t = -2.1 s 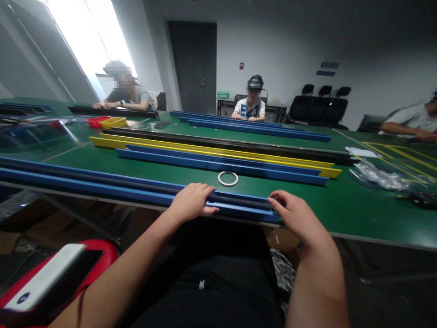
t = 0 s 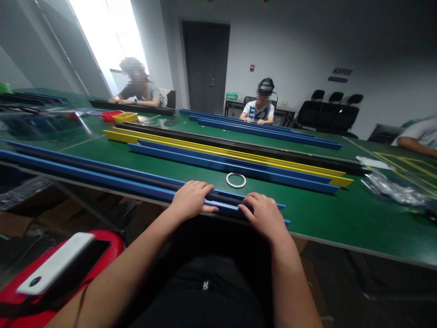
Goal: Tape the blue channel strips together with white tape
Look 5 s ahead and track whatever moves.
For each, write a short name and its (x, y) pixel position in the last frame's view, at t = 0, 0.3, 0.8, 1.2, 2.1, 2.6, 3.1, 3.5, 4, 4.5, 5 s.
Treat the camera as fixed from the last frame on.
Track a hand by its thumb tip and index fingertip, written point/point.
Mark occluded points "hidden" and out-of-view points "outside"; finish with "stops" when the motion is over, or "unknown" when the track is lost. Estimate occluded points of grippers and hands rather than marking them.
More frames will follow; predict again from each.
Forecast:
long blue channel strip: (143, 184) (142, 185) (142, 183) (140, 184) (145, 184) (151, 184) (154, 180) (147, 169) (127, 151) (144, 89) (241, 66)
left hand: (216, 209)/(214, 189) (217, 208)/(215, 188) (222, 207)/(224, 197) (223, 219)/(228, 211) (235, 223)/(234, 226) (229, 205)/(236, 210) (192, 183)/(195, 180) (175, 175)/(180, 169) (157, 165)/(170, 157) (171, 146)/(184, 151) (214, 148)/(217, 159)
right hand: (241, 207)/(244, 205) (239, 217)/(245, 210) (239, 218)/(249, 211) (238, 218)/(249, 211) (248, 215)/(255, 208) (256, 213)/(263, 207) (266, 210)/(270, 179) (262, 213)/(263, 190) (250, 225)/(253, 202) (211, 242)/(225, 217) (214, 244)/(216, 240)

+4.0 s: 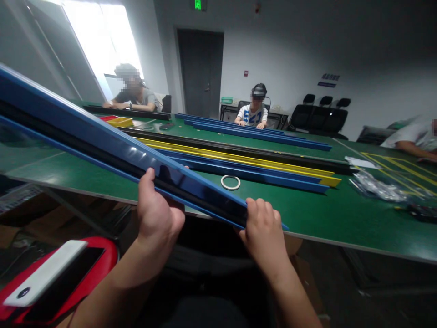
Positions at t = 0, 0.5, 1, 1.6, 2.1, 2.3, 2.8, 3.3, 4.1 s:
long blue channel strip: (123, 157) (140, 98) (229, 79) (308, 145) (293, 200) (294, 206) (292, 215) (293, 217) (295, 220)
left hand: (153, 169)/(165, 161) (165, 151)/(179, 155) (206, 152)/(210, 162) (229, 182)/(228, 180) (235, 197)/(230, 197) (237, 199)/(230, 199) (235, 202)/(227, 202) (222, 207)/(226, 190) (232, 216)/(232, 195)
right hand: (244, 225)/(246, 203) (207, 243)/(220, 219) (207, 243)/(210, 239) (254, 180)/(244, 161) (248, 210)/(254, 188) (247, 212)/(253, 191) (243, 215)/(250, 195) (257, 217)/(264, 198) (253, 198)/(254, 202)

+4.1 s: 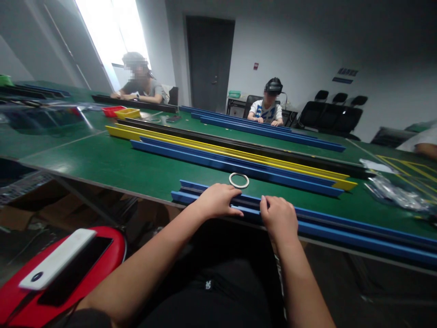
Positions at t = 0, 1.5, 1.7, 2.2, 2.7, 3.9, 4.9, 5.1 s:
long blue channel strip: (311, 226) (328, 226) (328, 224) (325, 223) stops
left hand: (241, 216)/(241, 195) (239, 210)/(233, 191) (238, 209)/(231, 200) (238, 208)/(233, 199) (238, 208)/(232, 201) (238, 209)/(237, 200) stops

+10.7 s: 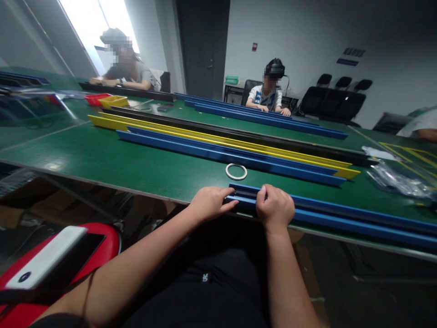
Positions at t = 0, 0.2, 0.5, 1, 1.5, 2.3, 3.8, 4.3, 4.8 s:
left hand: (236, 202)/(233, 191) (236, 203)/(232, 193) (236, 202)/(233, 191) (236, 203)/(233, 191) (236, 202)/(232, 191) (232, 194)/(231, 195) (234, 192)/(231, 195) stops
right hand: (265, 190)/(264, 193) (265, 189)/(263, 194) (264, 189)/(264, 193) (264, 189)/(263, 193) (265, 189)/(264, 193) (262, 188)/(261, 190) (238, 191)/(238, 200) (236, 193)/(234, 196) (233, 194)/(235, 198)

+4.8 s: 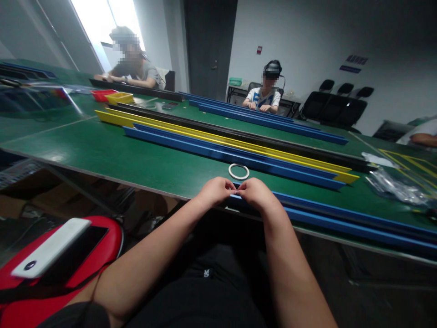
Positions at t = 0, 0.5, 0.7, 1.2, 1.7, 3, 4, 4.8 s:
long blue channel strip: (328, 220) (329, 222) (330, 221) (331, 223) (332, 223) (332, 225) (336, 226) (335, 226)

